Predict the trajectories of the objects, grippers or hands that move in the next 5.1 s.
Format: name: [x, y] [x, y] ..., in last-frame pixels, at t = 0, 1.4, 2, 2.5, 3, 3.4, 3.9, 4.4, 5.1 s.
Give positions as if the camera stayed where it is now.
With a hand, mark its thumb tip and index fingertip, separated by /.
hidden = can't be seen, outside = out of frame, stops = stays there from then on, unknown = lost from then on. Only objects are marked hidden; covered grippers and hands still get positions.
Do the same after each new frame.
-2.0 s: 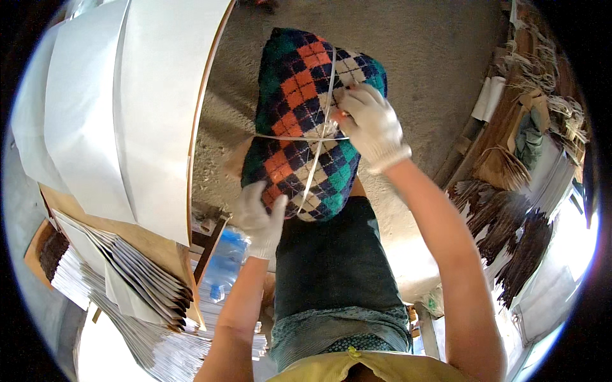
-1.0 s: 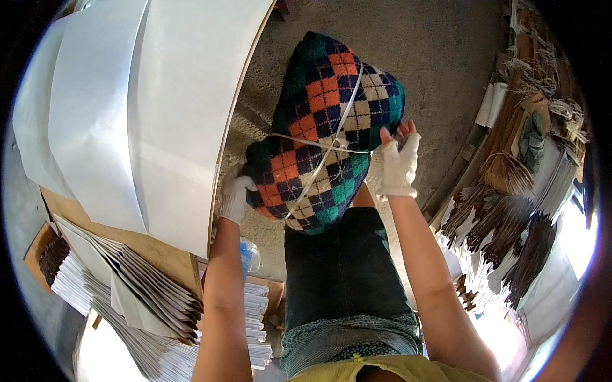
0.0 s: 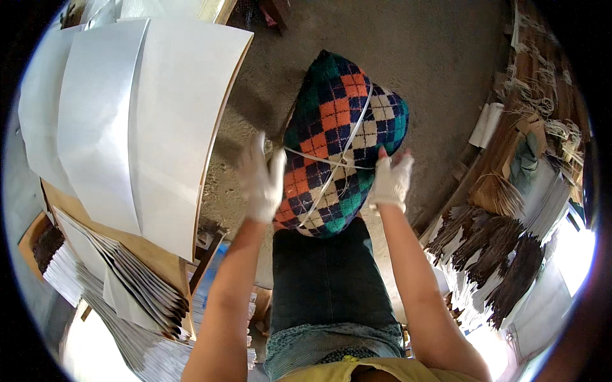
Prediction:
white paper bag with brown lining: [91, 124] [91, 124] [91, 124] [91, 124] [91, 124] [93, 98] [90, 114] [109, 111] [106, 99]
left hand: [283, 150]/[261, 132] [275, 260]/[278, 246] [213, 298]/[227, 277] [181, 274]/[182, 246] [193, 210]/[187, 209] [213, 234]/[201, 227] [205, 229]/[195, 223] [179, 208]/[166, 206] [77, 170]/[58, 165]
right hand: [378, 148]/[397, 145] [385, 233]/[398, 214] [353, 228]/[368, 227] [383, 196]/[400, 189] [405, 92]/[419, 82] [390, 33]/[399, 26] [370, 20]/[376, 13] [355, 34]/[356, 23] [68, 130]/[66, 129]

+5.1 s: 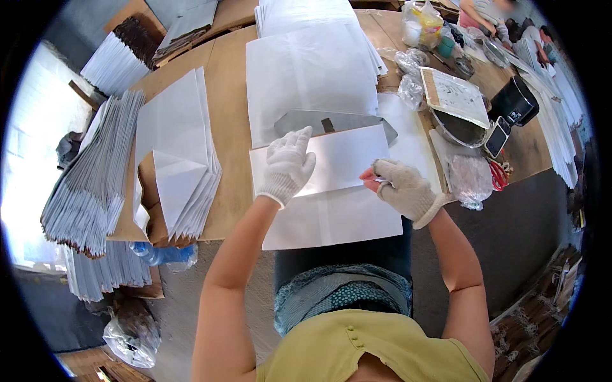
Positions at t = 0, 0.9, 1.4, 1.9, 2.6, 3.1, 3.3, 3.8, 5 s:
grey metal template plate: [330, 125] [330, 125] [330, 125] [330, 125] [330, 125] [330, 125] [330, 125] [330, 125] [322, 195]
white paper bag with brown lining: [320, 129] [319, 139] [320, 151] [323, 163] [322, 161] [322, 167] [324, 161] [320, 144] [317, 163]
left hand: [311, 151]/[309, 128] [335, 219]/[325, 220] [357, 195]/[355, 189] [343, 154]/[340, 163] [300, 138]/[307, 140] [292, 185]/[284, 166] [302, 194]/[291, 167] [322, 183]/[307, 155] [275, 220]/[271, 212]
right hand: [371, 184]/[367, 176] [359, 164]/[357, 163] [403, 181]/[399, 175] [373, 202]/[373, 181] [356, 202]/[360, 168] [330, 210]/[321, 196] [342, 259]/[321, 246] [355, 161]/[350, 147] [389, 184]/[391, 175]

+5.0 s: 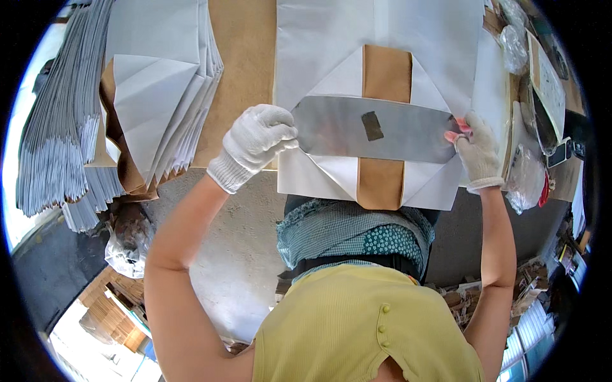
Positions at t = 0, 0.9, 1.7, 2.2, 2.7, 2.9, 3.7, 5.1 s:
grey metal template plate: [373, 127] [372, 126] [373, 131] [373, 131] [377, 127] [366, 123] [415, 3] [415, 3]
white paper bag with brown lining: [375, 76] [378, 89] [371, 81] [375, 86] [377, 39] [363, 29] [146, 50] [157, 43]
left hand: [296, 145]/[293, 135] [347, 155]/[343, 143] [347, 116]/[362, 108] [357, 124]/[360, 95] [302, 113]/[298, 87] [268, 134]/[274, 130] [89, 127]/[94, 130] outside
right hand: [452, 135]/[458, 125] [436, 162]/[442, 142] [429, 149]/[432, 114] [393, 120]/[387, 100] [444, 120]/[442, 102] [444, 149]/[453, 117] [483, 106]/[492, 84] outside

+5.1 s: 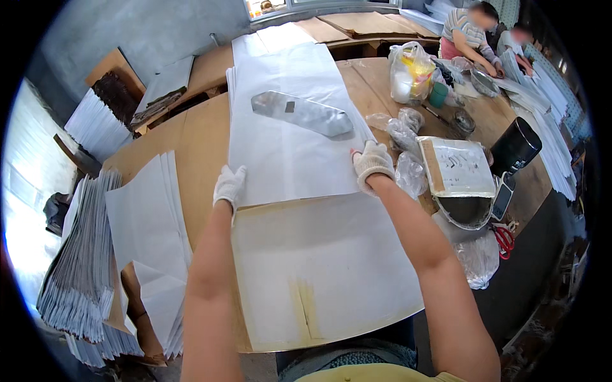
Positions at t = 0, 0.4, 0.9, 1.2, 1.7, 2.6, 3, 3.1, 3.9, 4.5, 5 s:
white paper bag with brown lining: [292, 129] [302, 167] [307, 251] [300, 262] [292, 310] [269, 314] [271, 318] [274, 323] [269, 286] [278, 277] [302, 281]
stack of flat white paper bags: [292, 132] [304, 167] [312, 231] [307, 236] [314, 273] [320, 275] stops
left hand: [240, 169]/[226, 169] [236, 218]/[239, 227] [295, 339]/[266, 306] [269, 274]/[243, 254] [275, 323]/[248, 306] [267, 337]/[266, 328] [263, 338]/[266, 327] [264, 339]/[269, 327] [264, 304]/[260, 318] [305, 299]/[291, 288] [308, 297]/[293, 284]
right hand: [355, 151]/[367, 148] [380, 200]/[390, 197] [396, 319]/[407, 268] [397, 287]/[394, 235] [404, 321]/[402, 292] [409, 276]/[399, 266] [420, 306]/[417, 293] [420, 313]/[412, 299] [404, 250]/[406, 248] [401, 256]/[405, 239] [368, 273]/[366, 257]

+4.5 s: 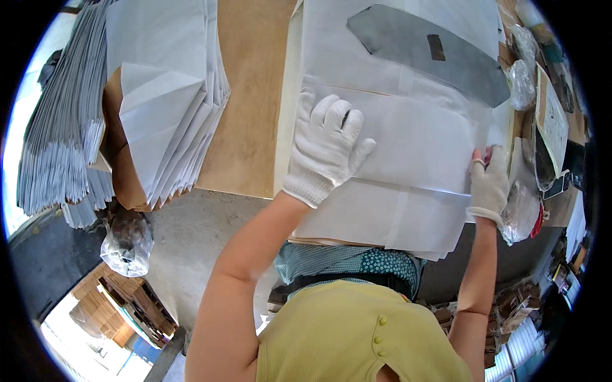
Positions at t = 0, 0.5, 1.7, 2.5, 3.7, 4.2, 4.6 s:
white paper bag with brown lining: [402, 91] [403, 85] [417, 108] [397, 114] [389, 112] [403, 122] [402, 124]
left hand: [365, 141]/[358, 119] [369, 139]/[360, 114] [410, 198]/[404, 184] [427, 128]/[414, 129] [269, 110]/[309, 95] [354, 153]/[344, 110] [365, 156]/[354, 112]
right hand: [478, 151]/[489, 137] [446, 147]/[457, 129] [483, 178]/[482, 162] [429, 204]/[442, 180] [358, 171]/[348, 143] [427, 165]/[429, 140] [378, 252]/[364, 240]

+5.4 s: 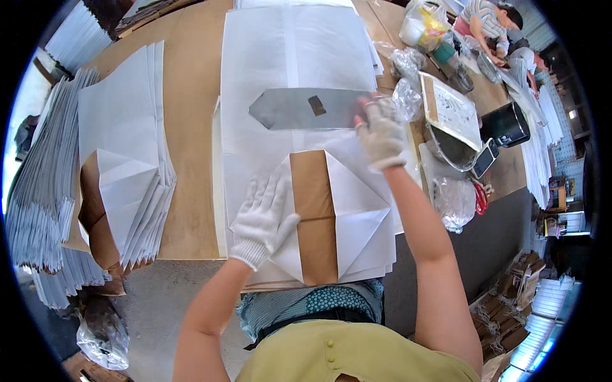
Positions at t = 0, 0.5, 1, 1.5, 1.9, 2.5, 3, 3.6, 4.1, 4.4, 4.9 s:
grey metal template plate: [317, 107] [352, 168] [303, 220] [298, 218] [298, 222] [313, 202] [313, 202] [310, 206] [308, 209] [342, 133] [325, 122]
white paper bag with brown lining: [304, 148] [299, 156] [300, 173] [301, 187] [302, 189] [303, 178] [298, 183] [304, 173] [298, 135] [239, 143] [128, 154]
left hand: [296, 215]/[282, 178] [261, 247]/[250, 217] [242, 246]/[242, 233] [274, 252]/[273, 246] [280, 250]/[277, 246] [282, 208]/[279, 191] [298, 238]/[302, 233] [280, 214]/[279, 199] [228, 219]/[241, 222] [140, 195]/[146, 192] [74, 216]/[75, 222]
right hand: [356, 125]/[364, 104] [432, 180]/[429, 169] [383, 204]/[385, 196] [366, 198]/[366, 186] [367, 238]/[366, 217] [362, 216]/[355, 174] [344, 217]/[335, 199] [327, 208]/[319, 192] [367, 213]/[374, 181] [408, 151]/[408, 137] [395, 216]/[399, 179]

